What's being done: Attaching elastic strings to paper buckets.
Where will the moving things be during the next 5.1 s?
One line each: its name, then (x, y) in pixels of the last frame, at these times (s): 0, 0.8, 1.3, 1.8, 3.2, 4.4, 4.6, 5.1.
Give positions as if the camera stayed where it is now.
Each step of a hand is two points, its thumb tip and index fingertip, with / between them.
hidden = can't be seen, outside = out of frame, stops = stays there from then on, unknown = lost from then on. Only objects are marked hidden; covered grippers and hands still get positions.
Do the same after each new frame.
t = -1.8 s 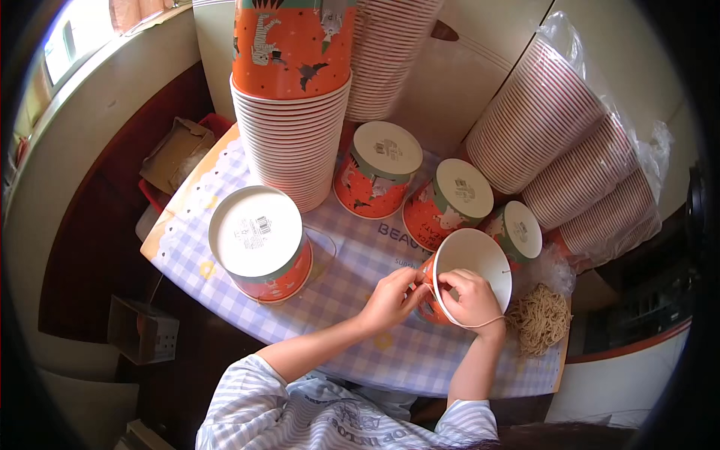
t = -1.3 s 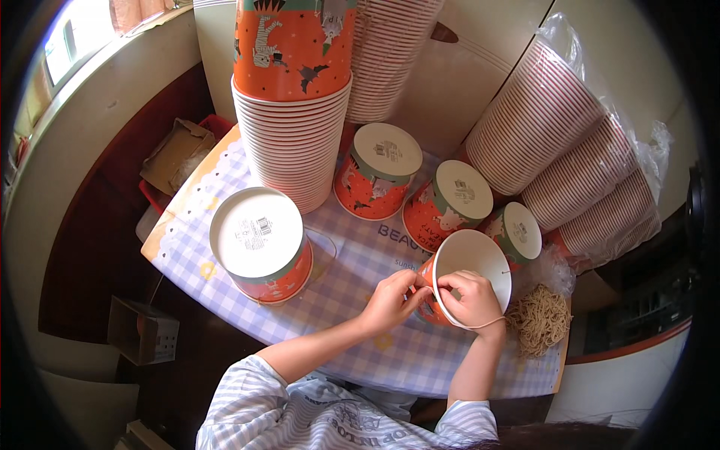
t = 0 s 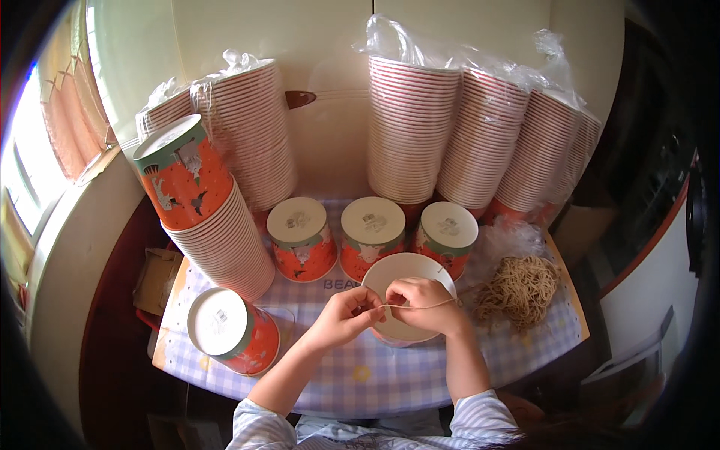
beige elastic string: (407, 307) (391, 309) (387, 315) (386, 303) (382, 311) stops
left hand: (382, 309)/(381, 310) (377, 305)/(380, 304) (375, 305)/(387, 296) (383, 315)/(385, 308) (378, 314)/(377, 304) (379, 316)/(375, 313) stops
right hand: (391, 305)/(394, 300) (404, 304)/(401, 303) (402, 305)/(399, 305) (396, 294)/(396, 290) (386, 311)/(388, 306) (388, 329)/(384, 324) (390, 322)/(382, 320) (388, 321)/(381, 318)

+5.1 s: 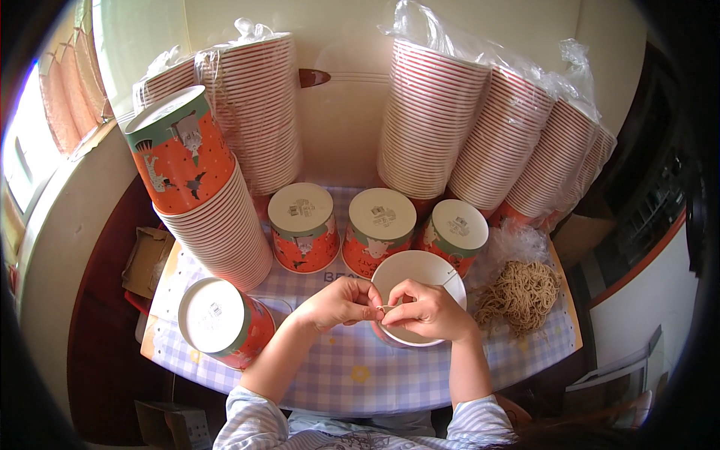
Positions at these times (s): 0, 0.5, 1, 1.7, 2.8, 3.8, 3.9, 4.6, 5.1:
left hand: (381, 314)/(381, 310) (380, 313)/(377, 312) (376, 306)/(374, 305) (374, 305)/(370, 303) (377, 305)/(377, 301) (376, 302)/(372, 297) stops
right hand: (394, 322)/(388, 320) (387, 318)/(389, 311) (389, 318)/(395, 311) (384, 315)/(389, 310) (383, 315)/(379, 307) (388, 307)/(394, 303) (389, 307)/(396, 303) (391, 305)/(399, 305) (387, 307)/(393, 303)

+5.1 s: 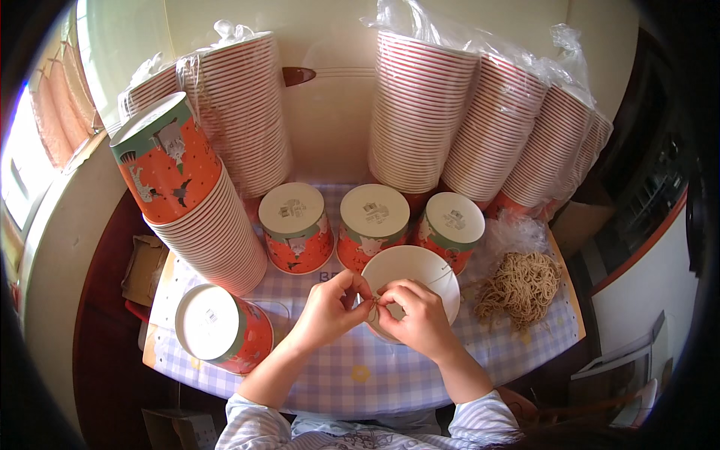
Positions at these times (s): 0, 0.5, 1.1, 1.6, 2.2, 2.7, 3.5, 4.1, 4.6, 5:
left hand: (368, 304)/(363, 294) (370, 307)/(366, 294) (369, 307)/(365, 294) (372, 308)/(366, 296) (368, 301)/(366, 286) (370, 298)/(372, 290) (376, 304)/(379, 295) (378, 321)/(375, 315) (376, 312)/(370, 306) (376, 311)/(372, 309)

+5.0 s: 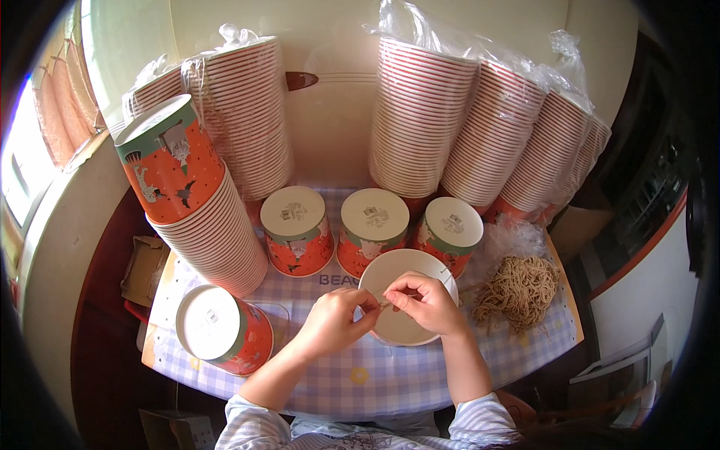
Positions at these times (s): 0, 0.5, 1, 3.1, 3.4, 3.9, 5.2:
left hand: (376, 314)/(372, 311) (371, 307)/(371, 305) (360, 291)/(356, 293) (372, 304)/(373, 297) (375, 302)/(375, 296) (372, 301)/(374, 297) (376, 308)/(369, 288)

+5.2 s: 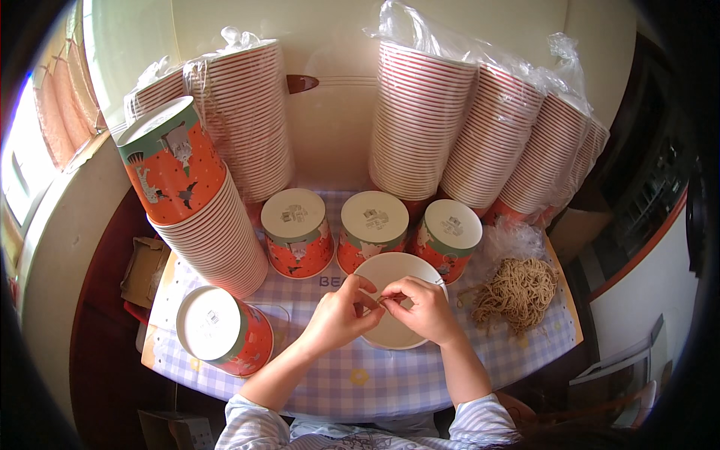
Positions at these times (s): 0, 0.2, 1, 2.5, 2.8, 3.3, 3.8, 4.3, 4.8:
beige elastic string: (380, 299) (382, 298) (381, 296) (378, 301) (380, 301) (384, 299) (386, 299) (389, 294) (397, 283)
left hand: (377, 309)/(369, 289) (376, 307)/(369, 290) (370, 299)/(368, 288) (370, 295)/(362, 288) (373, 294)/(365, 289) (372, 305)/(367, 296) (378, 307)/(375, 300) (368, 305)/(364, 300) (354, 298)/(353, 297)
right hand: (386, 301)/(386, 294) (386, 301)/(388, 292) (390, 296)/(391, 292) (386, 302)/(389, 299) (388, 304)/(390, 302) (397, 296)/(398, 293) (392, 299)/(396, 279) (407, 285)/(418, 272) (439, 269)/(445, 259)

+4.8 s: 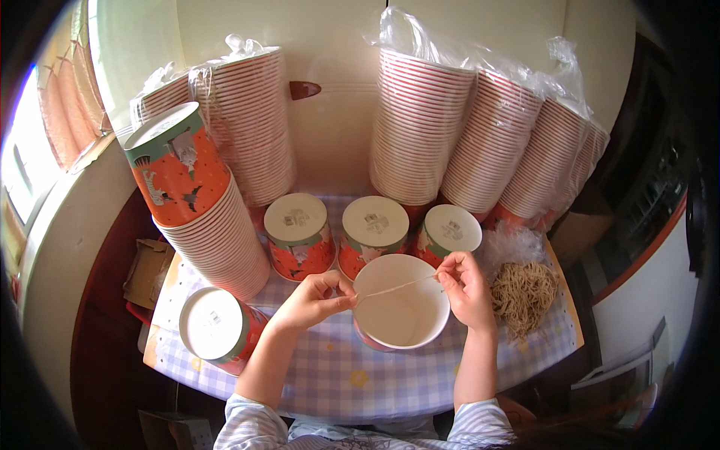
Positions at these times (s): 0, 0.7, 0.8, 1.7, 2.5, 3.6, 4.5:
orange paper bucket: (401, 303) (401, 303) (401, 303) (401, 333) (385, 313) stops
beige elastic string: (396, 287) (375, 390) (371, 391) (418, 364) (413, 348) (418, 342) (418, 339)
left hand: (354, 301)/(353, 301) (365, 390)/(362, 385) (359, 391)/(358, 389) (370, 395)/(373, 394) (385, 373)/(389, 373) (386, 377)/(382, 374) (383, 365)/(377, 365)
right hand: (438, 274)/(444, 264) (386, 408)/(387, 395) (378, 414)/(381, 403) (381, 403)/(383, 406) (397, 386)/(397, 378) (389, 382)/(396, 385) (386, 389)/(389, 389)

